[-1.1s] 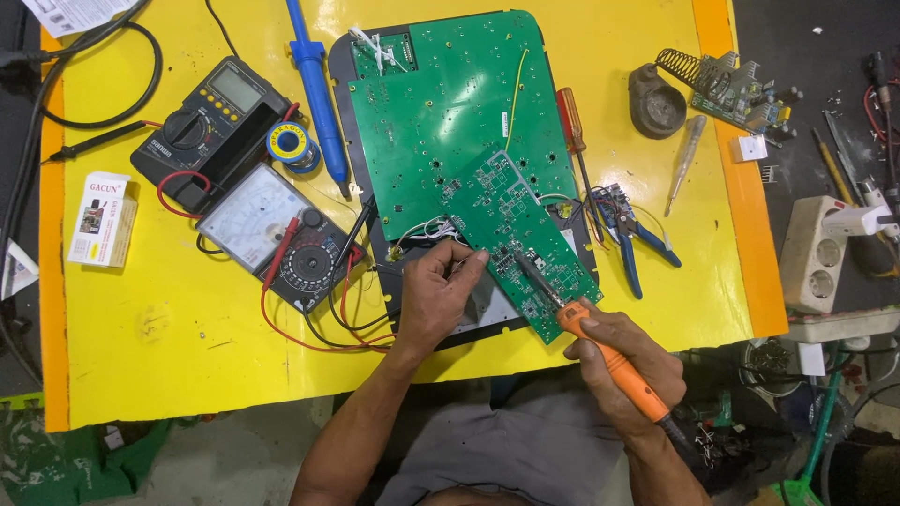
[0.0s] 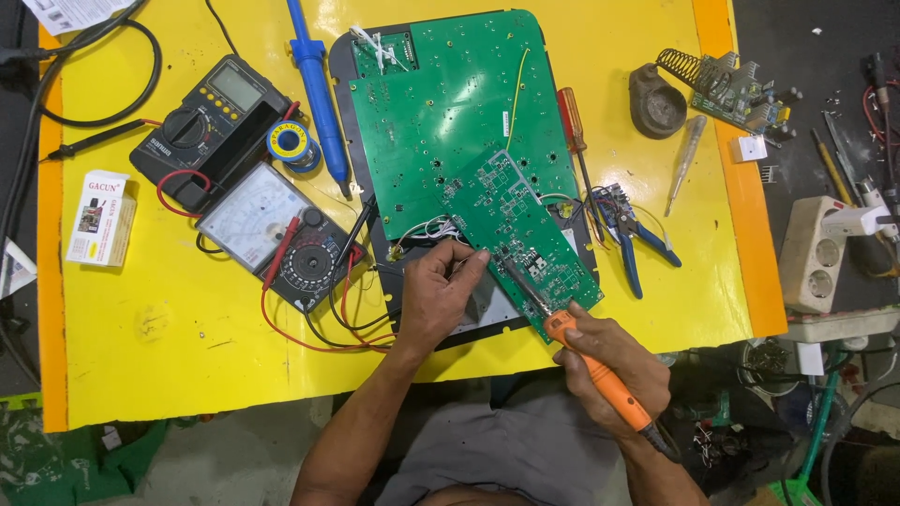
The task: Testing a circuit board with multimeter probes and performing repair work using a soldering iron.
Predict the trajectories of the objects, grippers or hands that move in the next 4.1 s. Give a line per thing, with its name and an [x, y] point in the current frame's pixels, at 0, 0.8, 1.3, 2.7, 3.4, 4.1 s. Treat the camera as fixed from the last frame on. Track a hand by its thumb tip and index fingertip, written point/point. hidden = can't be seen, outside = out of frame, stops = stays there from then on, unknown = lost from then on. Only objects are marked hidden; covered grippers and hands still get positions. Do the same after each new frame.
orange soldering iron: [582, 353] [587, 364] [585, 360] [570, 358] [568, 360] [537, 369]
left hand: [484, 257]/[478, 272] [465, 263]/[469, 258] [484, 262]/[482, 254] [475, 266]/[471, 253] [489, 266]/[488, 278] [489, 261]/[486, 281]
right hand: [567, 358]/[568, 333] [571, 372]/[582, 345] [570, 367]/[582, 342] [552, 362]/[565, 340] [550, 366]/[560, 341] [520, 371]/[523, 347]

